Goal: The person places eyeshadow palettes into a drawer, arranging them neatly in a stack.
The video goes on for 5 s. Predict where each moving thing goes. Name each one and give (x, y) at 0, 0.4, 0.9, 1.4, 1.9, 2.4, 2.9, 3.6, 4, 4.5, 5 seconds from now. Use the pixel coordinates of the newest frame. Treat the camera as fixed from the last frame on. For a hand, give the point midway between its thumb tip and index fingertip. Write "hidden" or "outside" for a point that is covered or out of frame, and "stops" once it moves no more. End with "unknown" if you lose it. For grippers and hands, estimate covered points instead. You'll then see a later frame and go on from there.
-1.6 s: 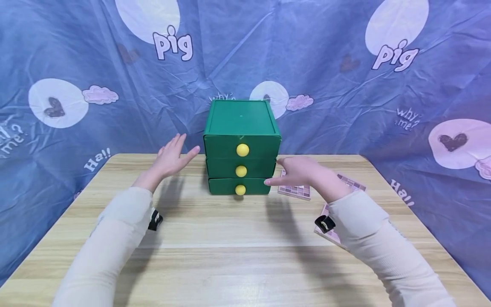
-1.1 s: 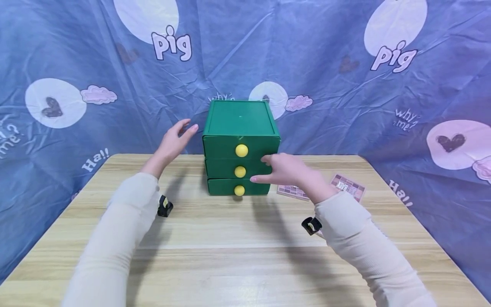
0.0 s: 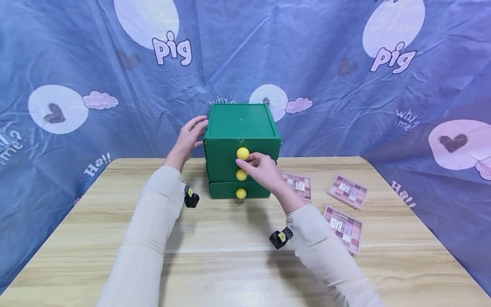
green drawer with yellow knob: (242, 150) (242, 150) (243, 150) (242, 151) (242, 155) (242, 159) (242, 163) (244, 168) (243, 170) (244, 172) (244, 175)
right hand: (244, 162) (242, 159) (242, 154) (243, 154) (242, 160) (243, 168) (243, 174) (244, 180) (244, 184) (244, 187) (244, 191)

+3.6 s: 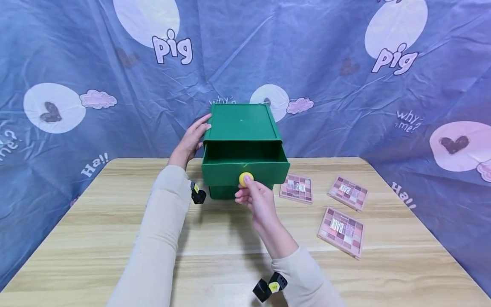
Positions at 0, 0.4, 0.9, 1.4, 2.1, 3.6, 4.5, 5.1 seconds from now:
green drawer with yellow knob: (245, 170) (245, 172) (246, 174) (245, 176) (247, 181) (248, 188) stops
right hand: (246, 182) (246, 186) (246, 190) (246, 193) (249, 200) (246, 221) (292, 223) (331, 227)

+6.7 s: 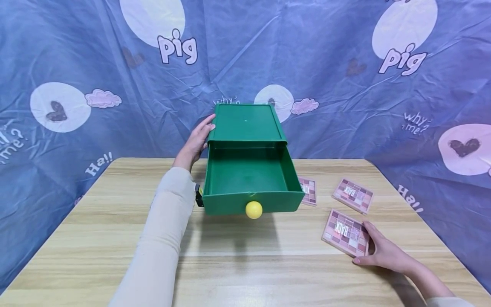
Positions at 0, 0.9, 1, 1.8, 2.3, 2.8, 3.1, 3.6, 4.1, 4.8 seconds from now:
pink eyeshadow palette: (346, 235) (341, 233) (341, 233) (342, 213) (343, 198) (344, 184) (342, 177) (334, 163) (320, 153) (281, 152)
right hand: (367, 242) (365, 239) (364, 239) (368, 219) (370, 203) (370, 189) (368, 180) (360, 165) (345, 154) (304, 151)

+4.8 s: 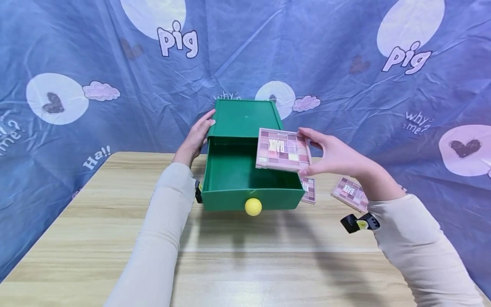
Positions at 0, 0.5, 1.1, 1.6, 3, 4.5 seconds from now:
pink eyeshadow palette: (283, 150) (260, 156) (242, 166) (233, 172) (230, 178) (231, 178)
right hand: (306, 149) (281, 154) (262, 164) (254, 168) (248, 179) (281, 134)

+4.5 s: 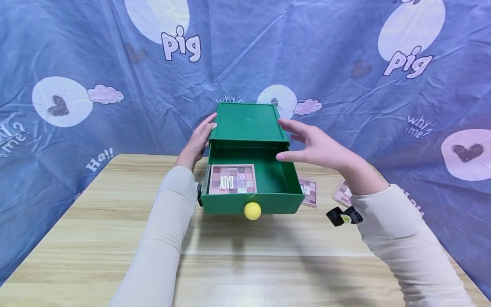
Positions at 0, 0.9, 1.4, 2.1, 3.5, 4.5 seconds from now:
right hand: (283, 137) (319, 143) (310, 168) (308, 184) (310, 198) (315, 193)

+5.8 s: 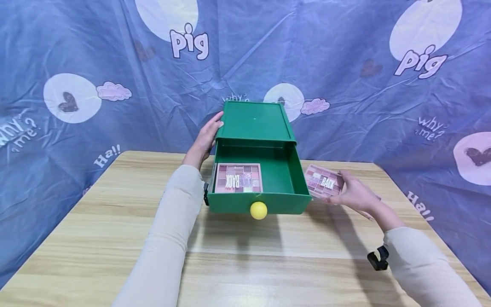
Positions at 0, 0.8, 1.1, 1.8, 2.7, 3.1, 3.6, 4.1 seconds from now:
pink eyeshadow palette: (323, 182) (337, 174) (342, 163) (342, 142) (301, 138) (280, 144) (263, 156) (256, 163)
right hand: (339, 187) (356, 178) (364, 166) (366, 143) (322, 138) (300, 144) (281, 155) (273, 161)

